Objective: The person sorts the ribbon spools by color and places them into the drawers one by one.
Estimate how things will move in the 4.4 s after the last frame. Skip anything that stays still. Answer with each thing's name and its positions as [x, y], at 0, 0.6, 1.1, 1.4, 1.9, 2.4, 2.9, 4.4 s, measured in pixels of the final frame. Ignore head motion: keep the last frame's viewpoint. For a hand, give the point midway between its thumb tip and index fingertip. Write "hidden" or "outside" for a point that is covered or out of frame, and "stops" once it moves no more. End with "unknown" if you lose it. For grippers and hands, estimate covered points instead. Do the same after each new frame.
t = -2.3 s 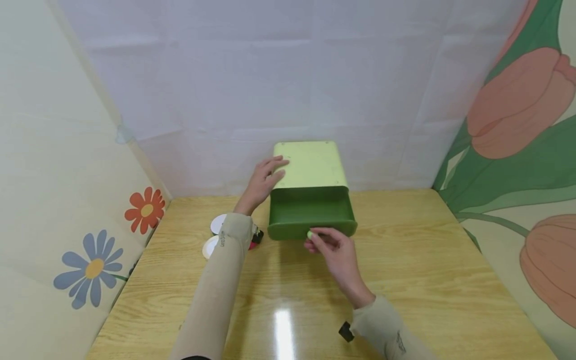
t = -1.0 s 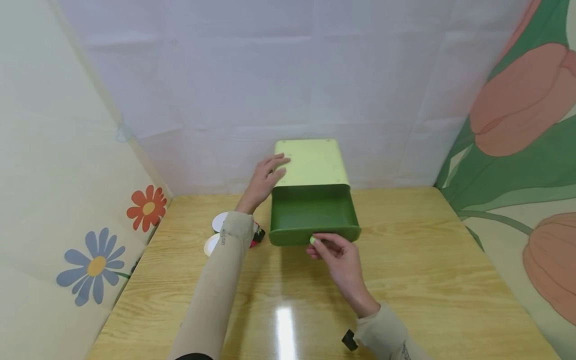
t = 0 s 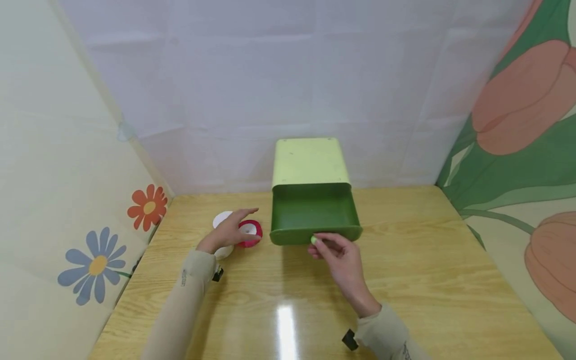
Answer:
red ribbon spool: [249, 233] [250, 233] [249, 235] [248, 235] [247, 218] [247, 204] [264, 202] [301, 217]
left hand: [248, 223] [244, 236] [245, 235] [244, 235] [243, 218] [243, 203] [261, 202] [296, 202]

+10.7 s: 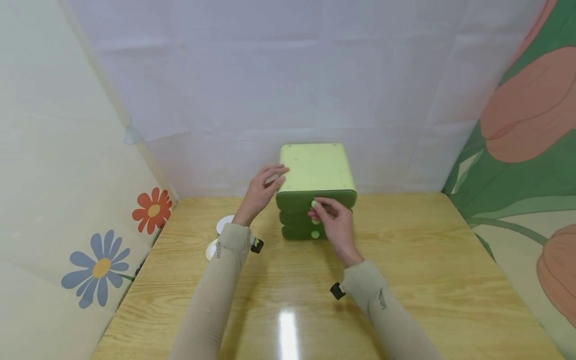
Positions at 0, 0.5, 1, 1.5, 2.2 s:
right hand: [304, 201] [304, 201] [304, 201] [305, 203] [315, 216]

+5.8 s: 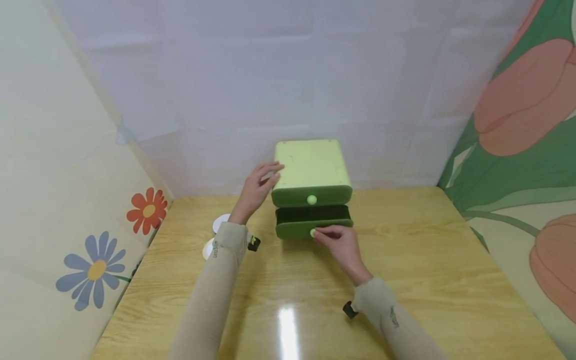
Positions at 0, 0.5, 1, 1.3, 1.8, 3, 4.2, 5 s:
green middle drawer: [313, 224] [315, 228] [315, 230] [315, 232] [316, 234] stops
pale yellow ribbon spool: [210, 249] [210, 249] [210, 249] [210, 249] [210, 249] [210, 249] [219, 248] [223, 250]
left hand: [272, 169] [272, 169] [272, 170] [272, 170] [272, 170] [262, 172] [214, 248] [218, 250]
right hand: [304, 233] [306, 238] [306, 244] [306, 247] [307, 253] [307, 262] stops

